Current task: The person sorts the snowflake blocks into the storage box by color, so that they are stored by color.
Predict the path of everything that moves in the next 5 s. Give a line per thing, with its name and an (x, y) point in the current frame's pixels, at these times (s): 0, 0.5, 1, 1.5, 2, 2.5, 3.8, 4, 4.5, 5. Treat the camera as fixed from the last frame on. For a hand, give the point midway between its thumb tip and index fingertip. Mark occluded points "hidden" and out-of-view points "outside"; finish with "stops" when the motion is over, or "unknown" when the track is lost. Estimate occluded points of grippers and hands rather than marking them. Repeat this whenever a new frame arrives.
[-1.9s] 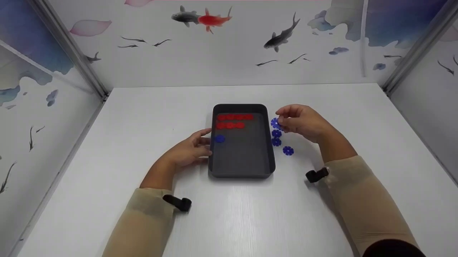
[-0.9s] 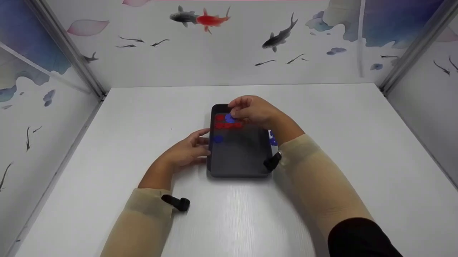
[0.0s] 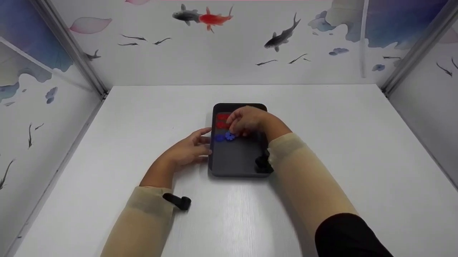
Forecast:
blue snowflake block: hidden hidden (281, 127) (281, 127) (281, 127) (281, 126) (285, 125) (282, 122) (259, 116) (237, 119)
right hand: (234, 129) (234, 123) (260, 105) (283, 110) (287, 119) (285, 126) (287, 124) (283, 119) (263, 114) (239, 115)

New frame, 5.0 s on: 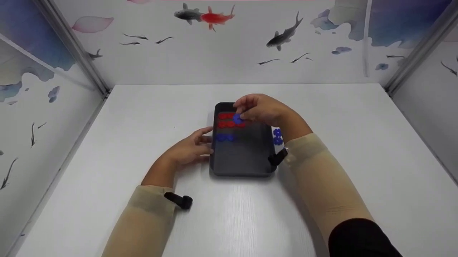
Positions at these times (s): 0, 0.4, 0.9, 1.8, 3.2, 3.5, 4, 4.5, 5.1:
blue snowflake block: (238, 119) (236, 128) (241, 135) stops
blue snowflake block: (289, 150) (289, 150) (289, 150) (289, 150) (289, 150) (289, 150) (290, 145) (284, 134) (262, 126)
right hand: (241, 114) (239, 123) (242, 130) (249, 116) (290, 144) (293, 148) (293, 149) (283, 132) (263, 123)

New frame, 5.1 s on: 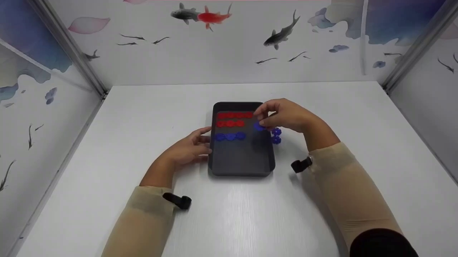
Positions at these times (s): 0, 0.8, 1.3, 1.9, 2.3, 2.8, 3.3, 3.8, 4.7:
blue snowflake block: (260, 126) (247, 131) (249, 134) stops
right hand: (261, 122) (249, 124) (247, 128) (246, 123) (256, 116) (276, 117) (279, 123) (280, 130) (281, 121)

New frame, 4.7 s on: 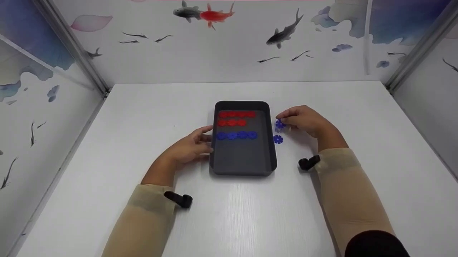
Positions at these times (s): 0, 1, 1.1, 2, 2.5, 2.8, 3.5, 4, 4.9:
blue snowflake block: (280, 124) (233, 118) (229, 121) (221, 144) stops
right hand: (283, 121) (236, 114) (231, 116) (226, 137) (226, 129) (229, 119) (272, 116) (280, 129) (283, 138)

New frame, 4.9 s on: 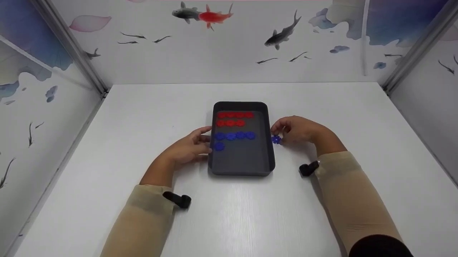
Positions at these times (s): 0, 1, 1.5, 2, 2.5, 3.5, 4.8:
blue snowflake block: (276, 139) (278, 138) (280, 134) (275, 127) (252, 123) (232, 139) (229, 147)
right hand: (281, 139) (283, 140) (284, 135) (279, 125) (256, 119) (232, 132) (236, 119)

